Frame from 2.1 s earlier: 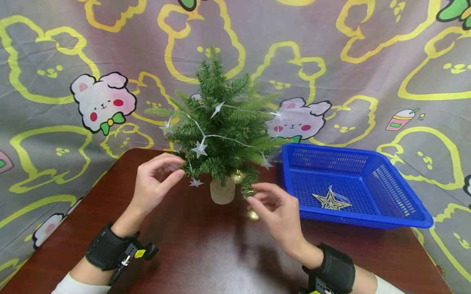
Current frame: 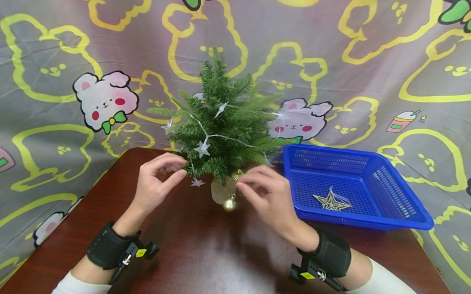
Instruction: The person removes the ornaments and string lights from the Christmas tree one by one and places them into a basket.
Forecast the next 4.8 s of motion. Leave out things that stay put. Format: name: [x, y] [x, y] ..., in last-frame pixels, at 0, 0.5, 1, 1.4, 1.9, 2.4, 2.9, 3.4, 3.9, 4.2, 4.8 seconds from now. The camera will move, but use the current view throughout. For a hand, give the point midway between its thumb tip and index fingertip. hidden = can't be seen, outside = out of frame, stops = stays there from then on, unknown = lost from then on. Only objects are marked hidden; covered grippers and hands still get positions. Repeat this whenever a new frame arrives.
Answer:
shiny gold ball ornament: [230, 204] [237, 207] [247, 207] [258, 204] [271, 198] [286, 191] [297, 188] [307, 183] [312, 185] [314, 188] [315, 196]
right hand: [237, 185] [244, 187] [254, 187] [266, 185] [281, 180] [297, 172] [309, 167] [319, 164] [323, 167] [324, 170] [323, 181]

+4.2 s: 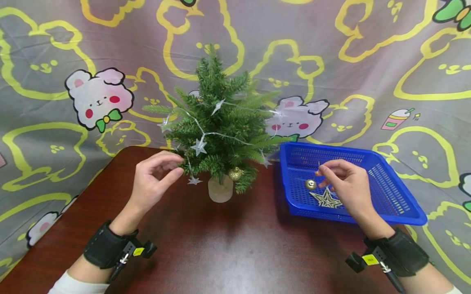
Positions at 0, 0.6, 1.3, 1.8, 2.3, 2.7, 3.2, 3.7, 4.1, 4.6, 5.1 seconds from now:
shiny gold ball ornament: [311, 185] [311, 194] [312, 202] hidden hidden hidden hidden hidden hidden hidden hidden
right hand: [320, 168] [320, 179] [319, 193] [321, 199] [323, 203] [323, 202] [322, 194] [301, 184] [271, 183] [252, 177] [244, 171]

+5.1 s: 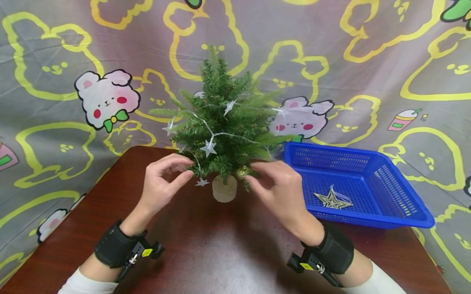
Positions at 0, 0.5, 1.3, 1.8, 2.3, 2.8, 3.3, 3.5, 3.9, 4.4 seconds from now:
textured gold ball ornament: [243, 172] [243, 172] [242, 170] [242, 169] [246, 164] [247, 162] [249, 164] [250, 163] hidden hidden
right hand: [248, 171] [247, 165] [243, 165] [246, 162] [251, 158] stops

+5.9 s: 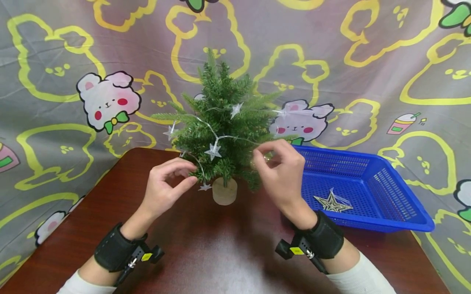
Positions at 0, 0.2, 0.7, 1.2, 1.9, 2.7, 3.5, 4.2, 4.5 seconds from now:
textured gold ball ornament: [254, 163] [255, 163] [260, 163] [266, 165] [288, 170] [319, 172] [327, 182] [322, 199] [321, 203]
right hand: [256, 151] [259, 150] [263, 149] [268, 153] [291, 159] [321, 161] [328, 175] [319, 192] [318, 197]

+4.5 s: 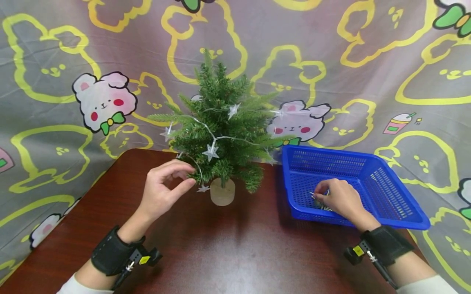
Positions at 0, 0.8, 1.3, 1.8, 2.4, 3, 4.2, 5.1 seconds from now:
star string lights: [216, 137] [216, 137] [216, 137] [216, 137] [216, 137] [216, 137] [227, 137] [220, 144]
left hand: [193, 176] [195, 177] [201, 180] [211, 182] [200, 177] [148, 130] [164, 129] [177, 142]
right hand: [315, 197] [314, 201] [317, 195] [310, 186] [277, 192] [239, 197] [248, 191] [271, 181]

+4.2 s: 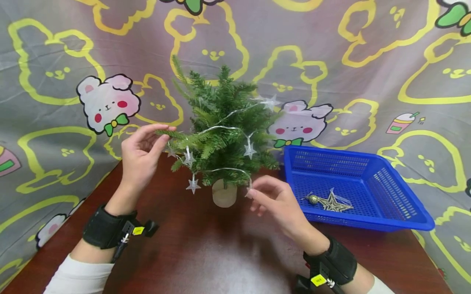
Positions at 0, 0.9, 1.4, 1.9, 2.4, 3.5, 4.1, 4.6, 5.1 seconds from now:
star string lights: [228, 139] [221, 146] [225, 150] [228, 154] [229, 155] [232, 150] [231, 149] [231, 149] [240, 148]
left hand: [167, 130] [180, 143] [189, 150] [196, 157] [199, 160] [207, 162] [185, 164] [177, 181] [186, 192]
right hand: [250, 191] [273, 181] [278, 182] [284, 184] [284, 197] [258, 201] [256, 192] [258, 195] [266, 187]

